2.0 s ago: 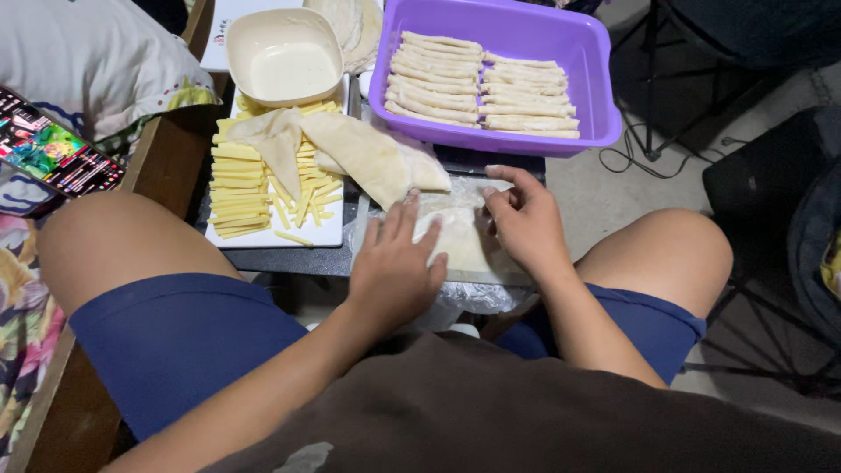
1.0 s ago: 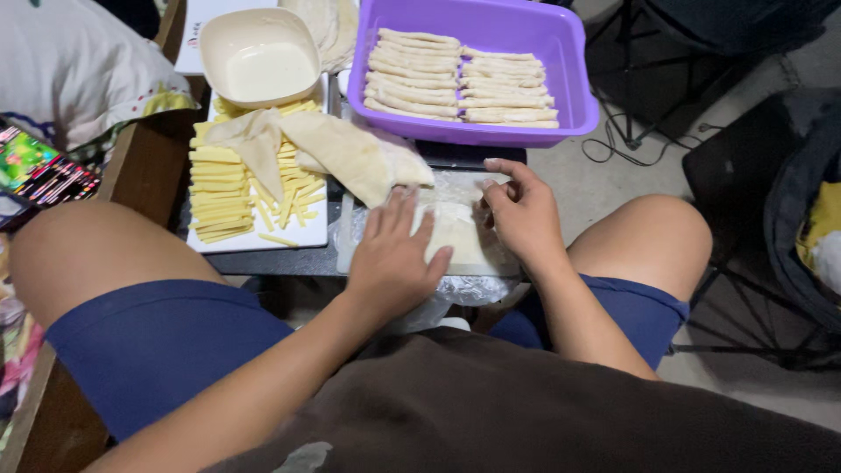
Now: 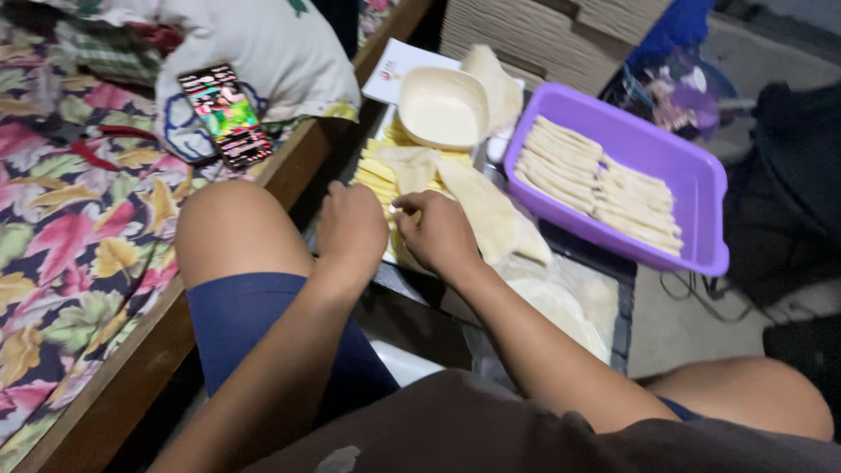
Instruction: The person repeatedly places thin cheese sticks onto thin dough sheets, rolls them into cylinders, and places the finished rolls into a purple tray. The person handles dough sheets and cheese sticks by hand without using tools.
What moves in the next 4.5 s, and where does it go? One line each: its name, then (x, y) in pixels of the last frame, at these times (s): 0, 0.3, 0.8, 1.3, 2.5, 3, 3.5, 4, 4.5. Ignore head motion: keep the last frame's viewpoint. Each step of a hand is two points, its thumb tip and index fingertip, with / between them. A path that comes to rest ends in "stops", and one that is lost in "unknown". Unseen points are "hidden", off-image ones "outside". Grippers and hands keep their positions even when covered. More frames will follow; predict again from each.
thin cheese stick: hidden hidden hidden hidden (528, 300) (562, 306) (580, 324) (573, 327) (573, 325)
thin cheese stick: hidden hidden hidden hidden (495, 283) (522, 299) (549, 315) (546, 317) (537, 313)
left hand: (372, 209)/(364, 206) (368, 210)/(356, 196) (380, 214)/(362, 195) (382, 169)/(373, 155) (520, 299)/(503, 296) (506, 274)/(499, 256) (538, 315)/(538, 306) (536, 317)/(534, 310) (543, 318)/(542, 304)
right hand: (399, 218)/(399, 207) (392, 215)/(399, 210) (393, 215)/(403, 202) (404, 190)/(400, 204) (526, 285)/(516, 292) (565, 293)/(550, 292) (578, 329)/(581, 322) (573, 332)/(578, 325) (577, 330)/(584, 310)

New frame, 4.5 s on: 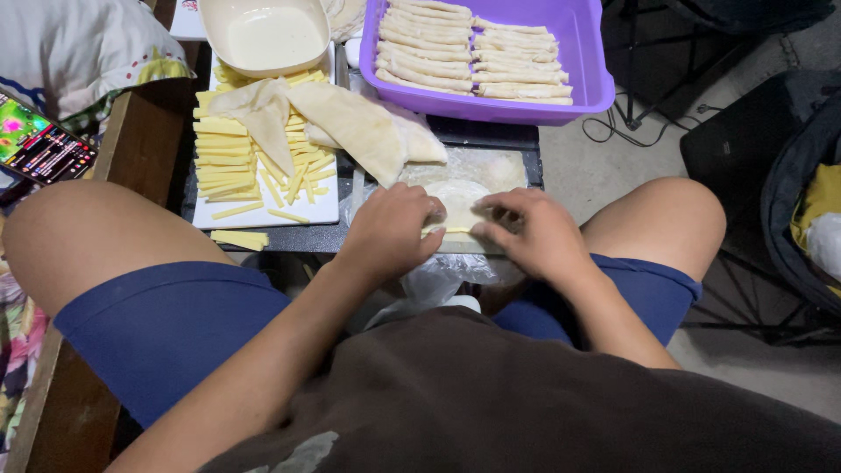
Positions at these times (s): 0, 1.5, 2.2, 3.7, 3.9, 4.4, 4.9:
small clump of cheese sticks: (239, 239) (247, 243) (245, 162) stops
left hand: (440, 232)/(437, 218) (212, 237)/(243, 222) (178, 142)/(187, 147) (159, 184)/(178, 168) (152, 186)/(174, 167) (223, 159)/(243, 143) (400, 221)/(386, 217)
right hand: (478, 232)/(481, 209) (247, 256)/(252, 247) (260, 152)/(260, 125) (276, 159)/(288, 151) (288, 155)/(290, 142) (434, 166)/(441, 168) (546, 179)/(541, 181)

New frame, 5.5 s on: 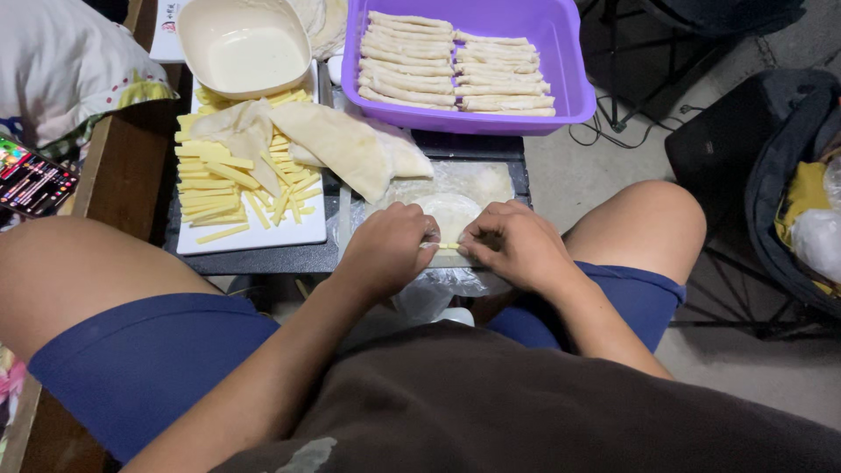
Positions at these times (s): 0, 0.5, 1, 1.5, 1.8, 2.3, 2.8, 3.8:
thin cheese stick: (456, 246) (456, 246) hidden hidden hidden hidden (476, 249) (476, 249)
thin cheese stick: (435, 244) (420, 246) (407, 246) (404, 248) (406, 246) (422, 248) (439, 249) (457, 246)
left hand: (432, 247)/(429, 243) (404, 221)/(406, 211) (366, 239)/(365, 243) (384, 236)/(375, 225) (391, 234)/(385, 220) (401, 235)/(396, 215) (431, 241)/(430, 223) (466, 251)/(457, 241)
right hand: (466, 248)/(468, 239) (465, 234)/(466, 220) (428, 242)/(430, 233) (417, 255)/(422, 243) (422, 253)/(428, 244) (427, 258)/(420, 247) (553, 190)/(548, 179) (515, 243)/(523, 248)

